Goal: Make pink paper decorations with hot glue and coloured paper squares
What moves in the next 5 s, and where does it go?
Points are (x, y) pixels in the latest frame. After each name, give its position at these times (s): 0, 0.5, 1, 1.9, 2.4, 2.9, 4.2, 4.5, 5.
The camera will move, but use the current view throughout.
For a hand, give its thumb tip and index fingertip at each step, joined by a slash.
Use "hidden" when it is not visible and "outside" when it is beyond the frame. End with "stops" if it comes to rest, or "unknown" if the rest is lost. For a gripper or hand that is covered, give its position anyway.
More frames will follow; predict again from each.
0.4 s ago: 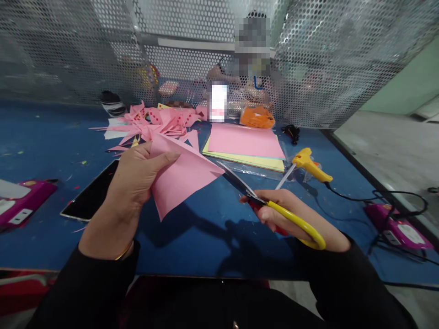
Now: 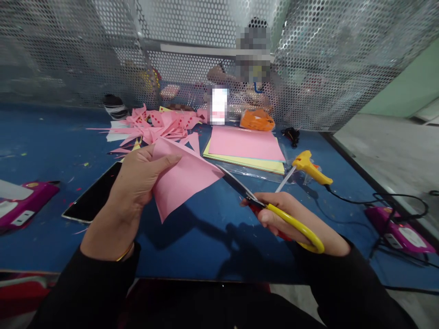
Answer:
large pink paper triangle: (180, 177) (179, 178) (178, 178) (179, 179) (176, 175) (180, 179) (190, 185) stops
left hand: (184, 156)/(178, 157) (184, 158)/(178, 156) (185, 158)/(179, 156) (185, 159)/(179, 158) (181, 156)/(176, 154) (187, 159)/(182, 159) (196, 166)/(192, 165) stops
right hand: (254, 217)/(252, 220) (267, 229)/(250, 219) (257, 223)/(254, 223) (267, 239)/(250, 223) (274, 240)/(256, 227) (284, 239)/(261, 228) (254, 230)/(250, 225) (250, 229)/(250, 224) (246, 228)/(245, 223)

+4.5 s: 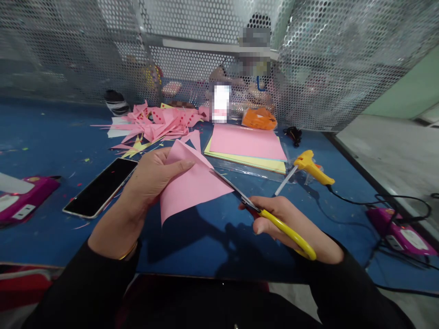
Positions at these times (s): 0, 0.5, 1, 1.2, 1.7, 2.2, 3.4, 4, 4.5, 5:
scissors with yellow and red handles: (259, 210) (258, 210) (254, 212) (254, 212) (255, 212) (253, 213) stops
large pink paper triangle: (191, 183) (191, 182) (190, 182) (191, 184) (198, 193) (199, 193) (202, 198) (204, 201) (204, 206) (203, 207)
left hand: (198, 164)/(193, 162) (198, 163)/(192, 162) (198, 163)/(193, 161) (199, 165)/(194, 164) (209, 172)/(202, 173) (209, 170)/(202, 172) (209, 170)/(204, 176) (210, 169)/(209, 174) (205, 162)/(205, 175) (206, 162)/(206, 174)
right hand: (251, 227)/(250, 223) (247, 226)/(245, 221) (260, 240)/(252, 226) (261, 235)/(249, 226) (251, 231)/(242, 221) (241, 225)/(238, 220) (248, 235)/(245, 223) (244, 227)/(241, 223) (251, 236)/(247, 227) (248, 227)/(249, 230)

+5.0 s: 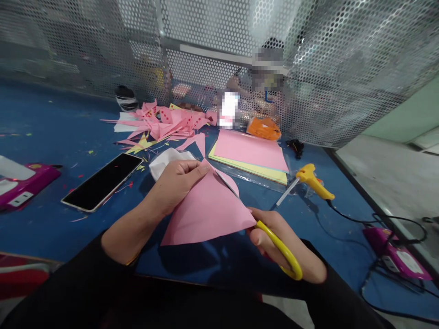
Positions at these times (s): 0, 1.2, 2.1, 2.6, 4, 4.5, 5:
large pink paper triangle: (208, 210) (207, 206) (209, 202) (210, 204) (212, 212) (214, 213) (215, 222)
left hand: (215, 165)/(213, 178) (215, 166)/(212, 176) (212, 167)/(207, 176) (215, 170)/(212, 177) (222, 171)/(219, 184) (224, 178)/(218, 190) (228, 181)/(219, 192)
right hand: (256, 234)/(251, 238) (260, 241)/(252, 236) (260, 239)/(254, 237) (267, 241)/(253, 235) (262, 244)/(248, 233) (258, 245)/(248, 231) (251, 237)/(243, 230)

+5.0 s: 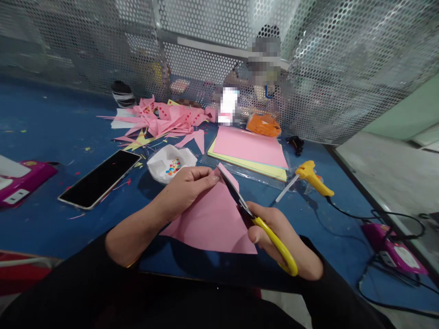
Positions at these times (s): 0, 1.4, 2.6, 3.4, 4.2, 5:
scissors with yellow and red handles: (254, 218) (251, 218) (253, 160) stops
large pink paper triangle: (213, 219) (211, 211) (193, 198) (164, 205) (170, 201) (216, 229)
narrow pink paper offcut: hidden hidden (224, 184) (214, 182) (203, 135) (203, 135)
left hand: (226, 177)/(217, 189) (222, 176)/(217, 190) (198, 173)/(193, 175) (152, 177)/(158, 194) (161, 178)/(167, 185) (195, 224)/(208, 221)
right hand: (249, 234)/(242, 226) (239, 237)/(246, 224) (251, 163)/(253, 162) (226, 194)/(224, 195) (199, 144)/(201, 147) (236, 236)/(225, 228)

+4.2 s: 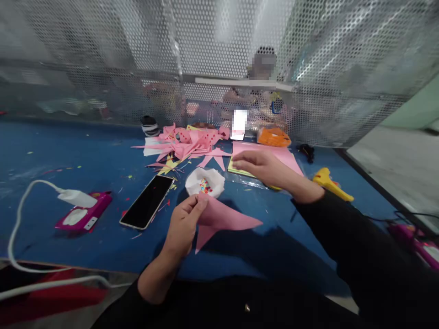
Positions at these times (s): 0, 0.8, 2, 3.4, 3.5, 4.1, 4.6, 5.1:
large pink paper triangle: (218, 218) (253, 239) (255, 228) (250, 228) (249, 225) (247, 219) stops
left hand: (209, 199)/(212, 204) (235, 236)/(244, 232) (241, 223)/(233, 229) (233, 233)/(236, 232) (235, 235)/(235, 233) (227, 221)/(227, 223) (228, 223)/(226, 227) (227, 223)/(230, 218)
right hand: (231, 167)/(230, 168) (272, 244)/(259, 238) (273, 238)/(275, 247) (273, 242)/(265, 242) (270, 240)/(264, 241) (269, 221)/(269, 213) (264, 214)/(263, 208) (265, 212)/(264, 208)

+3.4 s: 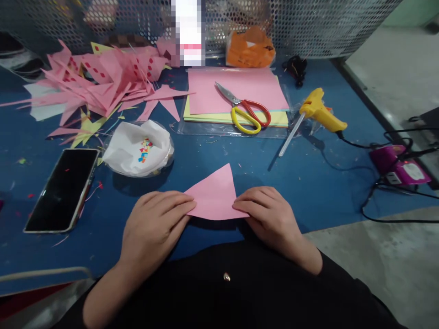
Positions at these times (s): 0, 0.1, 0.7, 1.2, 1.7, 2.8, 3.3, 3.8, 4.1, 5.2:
large pink paper triangle: (213, 196) (212, 192) (211, 185) (208, 185) (209, 183) (213, 180) (211, 182) (212, 181) (213, 179) (207, 181)
left hand: (190, 209)/(196, 204) (193, 210)/(196, 206) (181, 195)/(184, 196) (184, 197)/(185, 200) (183, 197)/(188, 189) (200, 206)/(210, 186) (227, 227)/(223, 189) (229, 229)/(222, 190) (228, 230)/(223, 187) (214, 196)/(216, 188)
right hand: (242, 205)/(233, 207) (238, 203)/(232, 205) (238, 180)/(239, 170) (233, 172)/(231, 165) (234, 170)/(234, 164) (234, 169)/(233, 163) (234, 168)/(232, 164) (229, 214)/(222, 190) (226, 220)/(223, 187) (225, 187)/(220, 186)

